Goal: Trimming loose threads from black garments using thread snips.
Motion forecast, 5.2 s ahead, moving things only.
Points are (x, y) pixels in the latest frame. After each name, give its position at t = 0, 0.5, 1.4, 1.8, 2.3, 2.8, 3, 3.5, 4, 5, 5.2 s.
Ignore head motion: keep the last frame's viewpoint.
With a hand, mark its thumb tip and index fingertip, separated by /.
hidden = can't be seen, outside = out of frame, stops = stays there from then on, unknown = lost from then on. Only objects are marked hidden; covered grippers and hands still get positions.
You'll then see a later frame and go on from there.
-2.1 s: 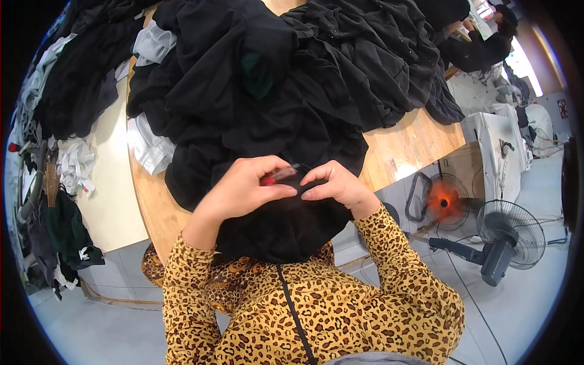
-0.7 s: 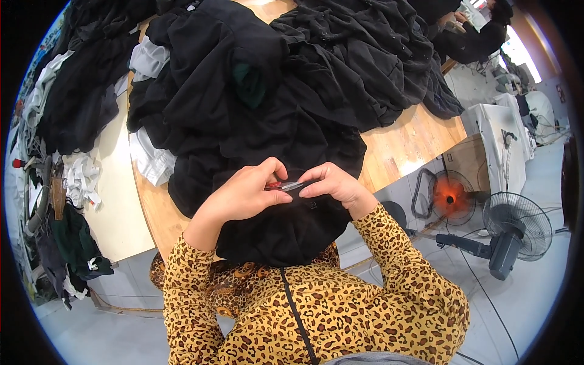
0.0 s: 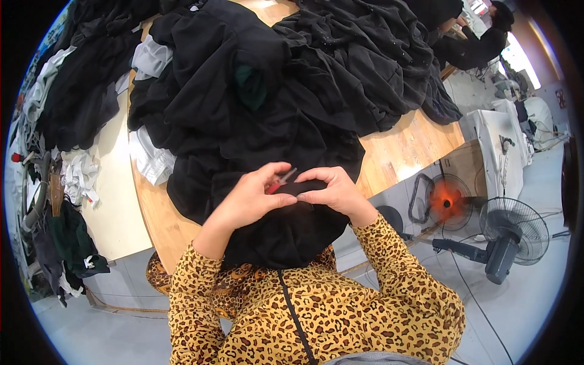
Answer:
red-handled thread snips: (279, 182) (242, 195) (253, 197) (258, 197) (259, 197) (259, 197) (260, 195) (264, 189) (268, 200) (275, 195) (291, 184)
left hand: (291, 198)/(286, 168) (260, 209)/(260, 186) (275, 212)/(274, 195) (284, 209)/(282, 195) (282, 212)/(279, 197) (279, 210)/(277, 196) (283, 206)/(280, 194) (282, 197)/(283, 190) (288, 212)/(286, 195) (283, 193)/(283, 184) (303, 191)/(299, 182)
right hand: (302, 194)/(297, 183) (335, 165)/(336, 143) (291, 196)/(292, 194) (331, 152)/(319, 169) (378, 158)/(336, 167) (367, 152)/(332, 167) (364, 145)/(332, 165) (358, 141)/(329, 163) (373, 165)/(333, 168) (315, 184)/(310, 180) (315, 181)/(309, 179)

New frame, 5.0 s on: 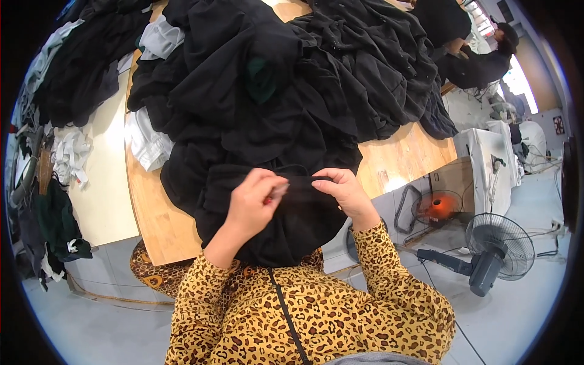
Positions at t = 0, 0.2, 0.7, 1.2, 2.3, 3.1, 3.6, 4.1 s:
red-handled thread snips: (275, 192) (291, 181) (292, 182) (290, 183) (281, 188) (280, 185) (289, 191) (298, 197)
left hand: (282, 190)/(284, 180) (302, 190)/(299, 181) (306, 192)/(301, 186) (299, 192)/(300, 190) (299, 200)/(299, 192) (292, 193)/(298, 188) (290, 188)/(293, 180) (290, 196)/(292, 190)

